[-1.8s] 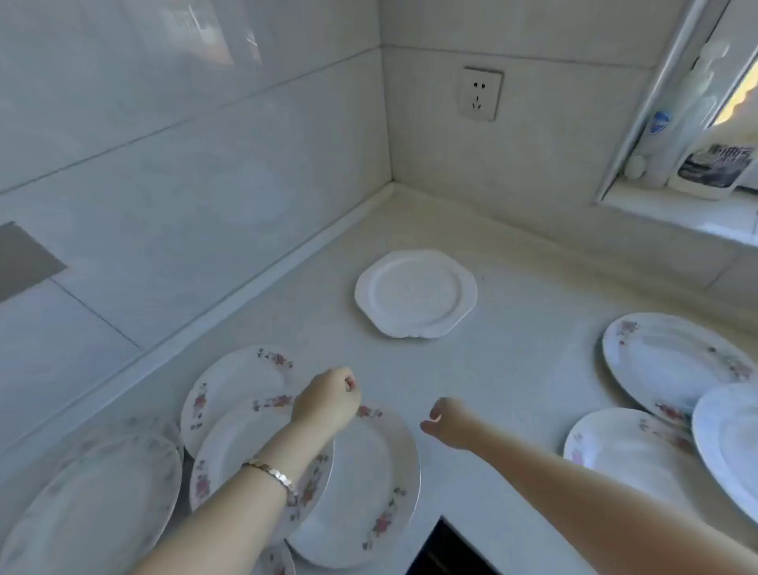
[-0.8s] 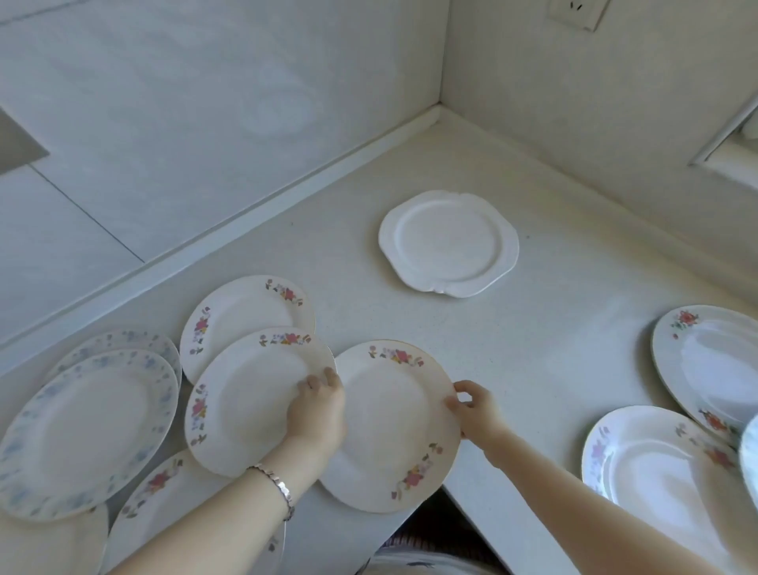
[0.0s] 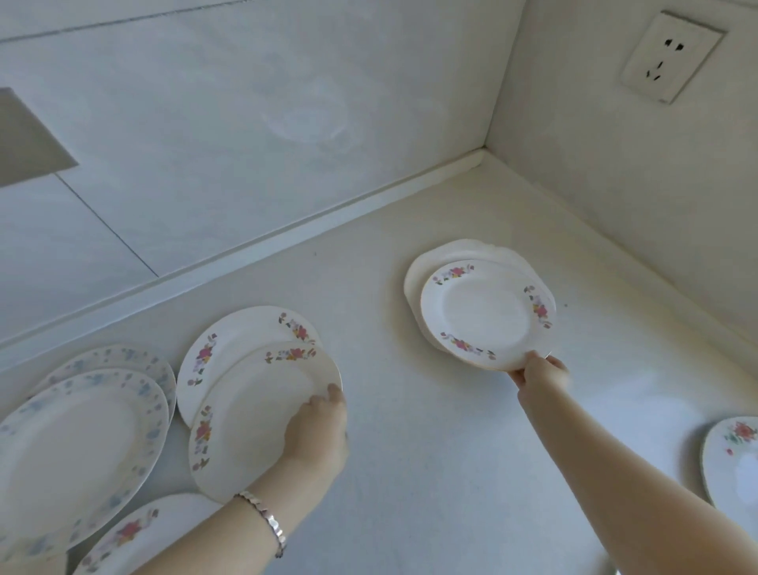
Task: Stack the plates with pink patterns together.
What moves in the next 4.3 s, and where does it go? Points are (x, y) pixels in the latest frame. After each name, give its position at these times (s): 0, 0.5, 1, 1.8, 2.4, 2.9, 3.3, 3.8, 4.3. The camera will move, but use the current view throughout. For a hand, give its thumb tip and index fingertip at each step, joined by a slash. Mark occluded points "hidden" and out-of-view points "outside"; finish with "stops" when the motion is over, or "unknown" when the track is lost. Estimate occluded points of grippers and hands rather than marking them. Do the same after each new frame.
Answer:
white scalloped plate: (476, 290) (474, 296) (479, 337) (475, 445) (478, 468) stops
pink floral plate: (487, 314) (484, 308) (479, 343) (468, 460) (479, 509) (479, 509) (460, 453) (468, 444) (474, 445)
pink floral plate: (264, 418) (266, 419) (259, 432) (244, 440) (281, 366) (535, 409) (604, 483) (541, 472) (503, 455)
left hand: (335, 419)/(331, 376) (336, 420)/(332, 383) (320, 447)/(326, 419) (258, 542)/(290, 468) (244, 384)/(278, 360) (434, 451)/(447, 408) (402, 453)/(386, 461) (410, 437)/(394, 437) (400, 442)/(399, 446)
right hand: (524, 358)/(524, 348) (519, 354)/(516, 345) (499, 398)/(508, 387) (503, 519)/(536, 511) (437, 397)/(429, 407) (566, 428)/(570, 401) (629, 513)/(635, 484) (572, 498)/(581, 474) (552, 465)/(575, 474)

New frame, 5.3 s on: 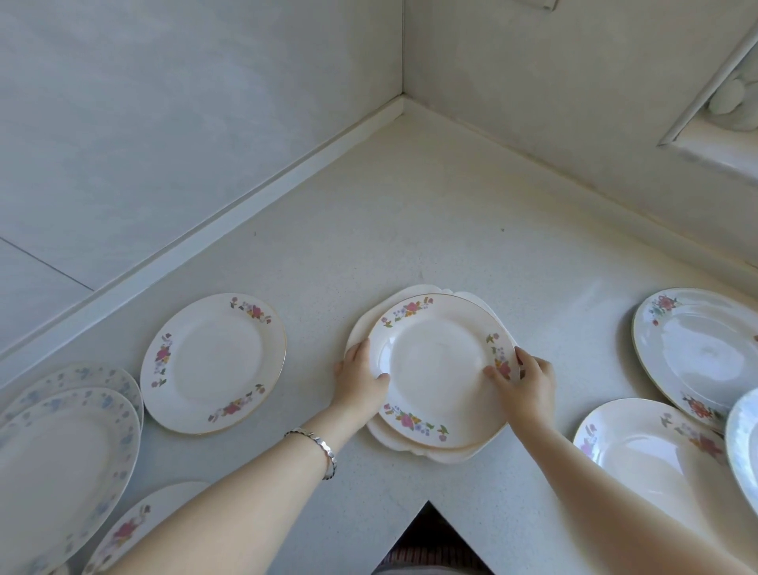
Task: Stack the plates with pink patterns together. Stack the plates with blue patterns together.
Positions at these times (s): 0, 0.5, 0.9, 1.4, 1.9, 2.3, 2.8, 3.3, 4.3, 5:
pink floral plate: (443, 370) (438, 372) (407, 394) (387, 400) (388, 432) hidden hidden hidden hidden hidden
pink floral plate: (213, 363) (213, 363) (213, 363) (201, 361) (361, 358) (387, 411) (384, 402) (388, 399) (383, 411) (383, 411)
blue floral plate: (50, 477) (50, 477) (50, 477) (50, 477) (50, 477) (50, 477) (50, 477) (50, 477) (50, 477) (34, 495)
left hand: (383, 370)/(367, 335) (367, 384)/(361, 384) (337, 415)/(339, 418) (238, 393)/(228, 394) (310, 413)/(315, 402) (332, 442)/(327, 441) (352, 479)/(314, 374) (366, 477)/(322, 368) (169, 518)/(170, 485) (21, 572)/(17, 558)
right hand: (488, 369)/(511, 350) (491, 368)/(527, 359) (462, 391)/(479, 397) (449, 394)/(477, 390) (446, 329)/(455, 312) (439, 418)/(469, 384) (412, 462)/(457, 372) (420, 480)/(452, 371) (279, 506)/(270, 459) (155, 506)/(156, 502)

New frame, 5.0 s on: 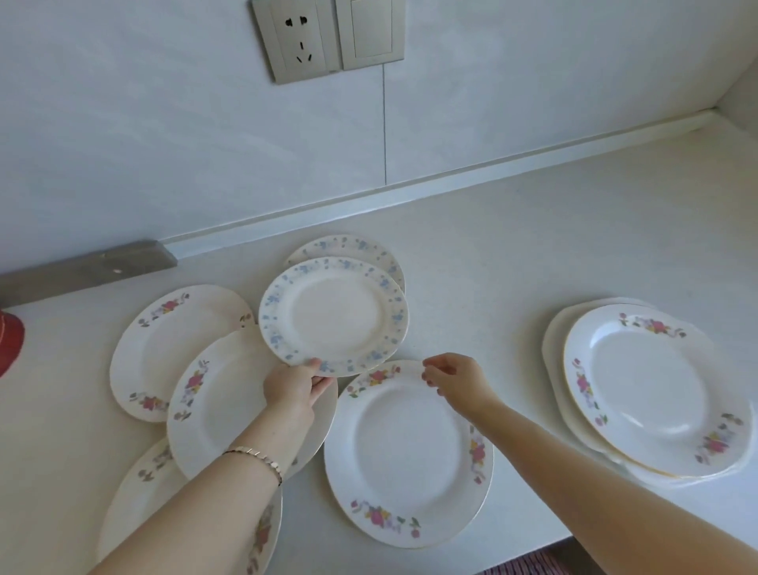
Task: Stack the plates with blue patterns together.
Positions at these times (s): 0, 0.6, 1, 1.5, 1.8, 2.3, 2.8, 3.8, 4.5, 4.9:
blue floral plate: (334, 315) (619, 367) (671, 392) (652, 385) (677, 387) (677, 387) hidden hidden hidden hidden
pink floral plate: (409, 453) (409, 453) (409, 453) (409, 453) (405, 459) (541, 404) (710, 379) (677, 390) stops
blue floral plate: (348, 253) (348, 253) (348, 253) (348, 253) (348, 253) (348, 253) (348, 253) (348, 253) (333, 293) (358, 290)
left hand: (321, 365)/(319, 353) (539, 371)/(545, 366) (581, 377)/(579, 379) (515, 370)/(497, 358) (455, 385)/(437, 378) (502, 314)/(502, 323) (595, 307)/(569, 310) (603, 368)/(560, 339) (367, 327)/(371, 322) (386, 335)/(385, 327)
right hand: (428, 370)/(420, 368) (670, 357)/(685, 352) (726, 392)/(755, 388) (718, 388)/(748, 393) (668, 388)/(673, 359) (580, 406)/(568, 391) (740, 354)/(757, 360) (723, 388)/(742, 396) (591, 358)/(582, 340) (562, 354)/(548, 347)

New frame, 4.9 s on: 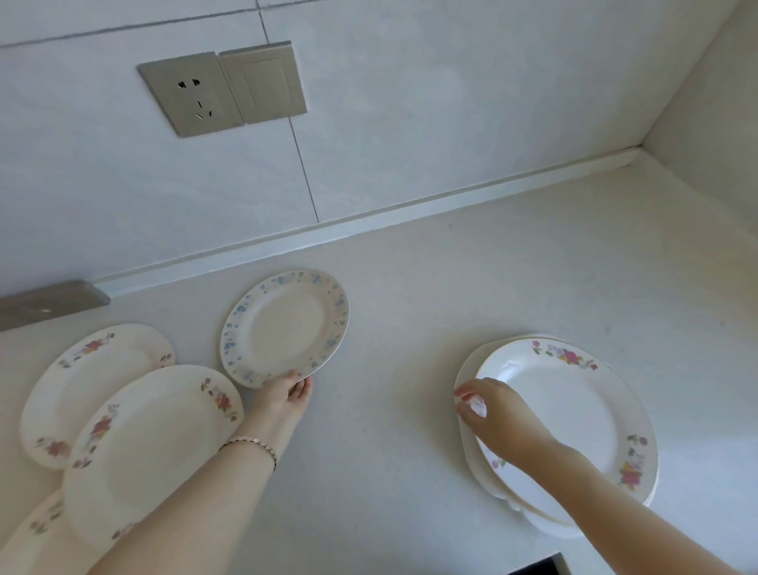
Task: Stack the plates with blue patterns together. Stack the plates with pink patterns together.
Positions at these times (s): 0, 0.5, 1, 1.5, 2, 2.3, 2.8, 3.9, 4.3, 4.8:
blue floral plate: (284, 327) (457, 344) (566, 429) (567, 430) (563, 427) (562, 421) (562, 421) (562, 421) (562, 421) hidden
pink floral plate: (152, 456) (152, 456) (152, 456) (152, 456) (152, 456) (152, 456) (137, 480) (214, 441) (410, 409) (603, 433)
pink floral plate: (47, 543) (47, 543) (47, 543) (47, 543) (47, 543) (47, 543) (47, 543) outside (234, 444) (388, 340)
left hand: (303, 374)/(297, 367) (404, 400)/(409, 382) (492, 435)/(493, 432) (490, 428)/(482, 430) (485, 384)/(483, 381) (420, 410)/(430, 412) (134, 506)/(145, 509) (91, 449)/(45, 485) (156, 381)/(184, 391) (284, 332)/(311, 344)
right hand: (458, 397)/(449, 388) (537, 325)/(537, 327) (640, 431)/(647, 428) (644, 438)/(662, 435) (627, 440)/(648, 428) (547, 418)/(545, 385) (252, 453)/(267, 454) (344, 443)/(343, 432) (525, 401)/(522, 395) (656, 442)/(655, 440)

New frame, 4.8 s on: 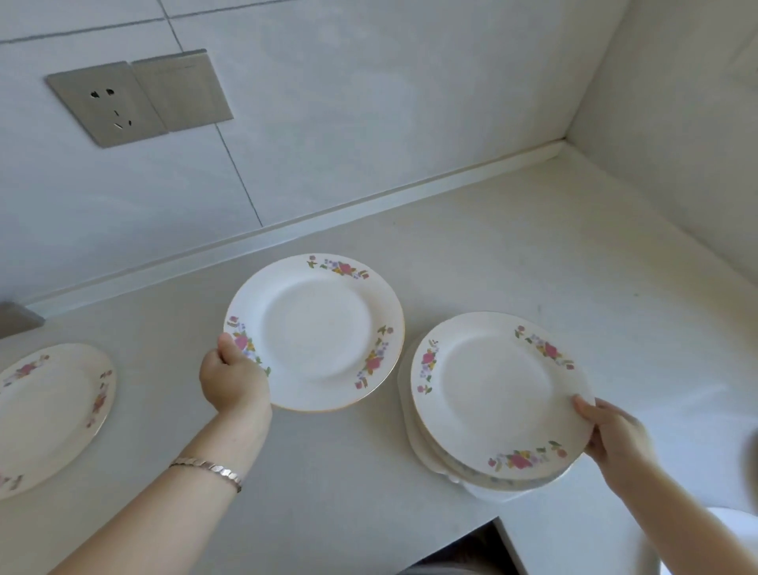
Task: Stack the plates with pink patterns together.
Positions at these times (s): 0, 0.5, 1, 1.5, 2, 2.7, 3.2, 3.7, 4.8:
pink floral plate: (502, 396) (515, 405) (515, 397) (515, 397) hidden hidden hidden hidden hidden
pink floral plate: (314, 332) (376, 338) (424, 374) (506, 413) (497, 405) (497, 389) (497, 389) (497, 389) hidden
pink floral plate: (41, 417) (41, 417) (41, 417) (41, 417) (41, 417) (41, 417) (37, 417) (103, 353) (499, 398)
left hand: (213, 334)/(245, 344) (285, 318)/(307, 346) (329, 339)/(347, 370) (423, 364)/(413, 384) (424, 355)/(425, 359) (283, 396)/(290, 394) (60, 434)/(64, 435) (117, 391)/(101, 382) (444, 374)/(429, 399)
right hand: (571, 403)/(569, 402) (565, 399)/(587, 403) (545, 368)/(558, 361) (562, 397)/(573, 396) (555, 392)/(576, 372) (393, 361)/(389, 344) (245, 393)/(244, 388) (285, 393)/(270, 398) (572, 408)/(582, 394)

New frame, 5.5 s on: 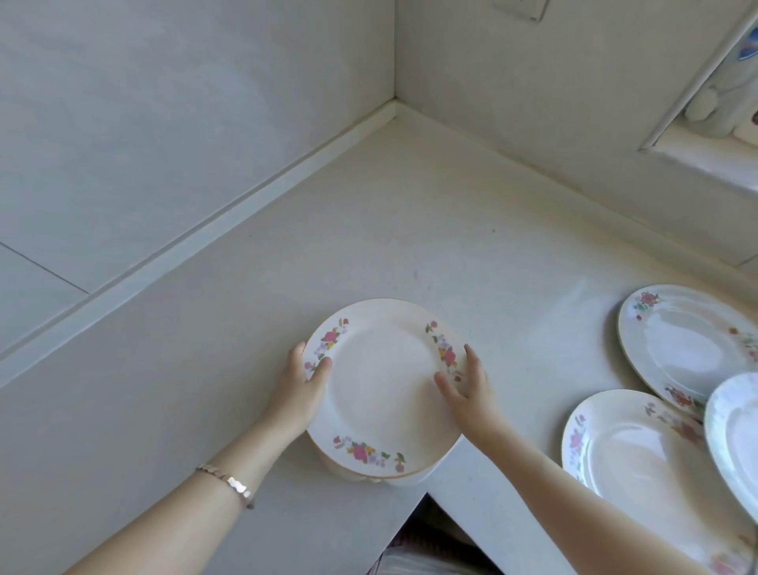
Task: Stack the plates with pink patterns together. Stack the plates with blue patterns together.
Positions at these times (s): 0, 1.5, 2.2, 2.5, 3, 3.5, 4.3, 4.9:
pink floral plate: (655, 478) (664, 496) (634, 475) (465, 372) (368, 384) (380, 382) hidden hidden
light blue patterned plate: (735, 439) outside outside (650, 367) (503, 356) (500, 361) (395, 385) (389, 386)
left hand: (327, 355)/(313, 342) (605, 433)/(584, 400) (559, 406)/(558, 410) (391, 330)/(399, 337) (300, 353)/(305, 371) (318, 352)/(295, 356) (305, 345)/(310, 332) (309, 354)/(316, 336)
right hand: (436, 372)/(464, 343) outside outside (676, 438)/(678, 419) (551, 407)/(540, 388) (550, 411)/(543, 399) (459, 397)/(450, 390) (450, 390)/(474, 361)

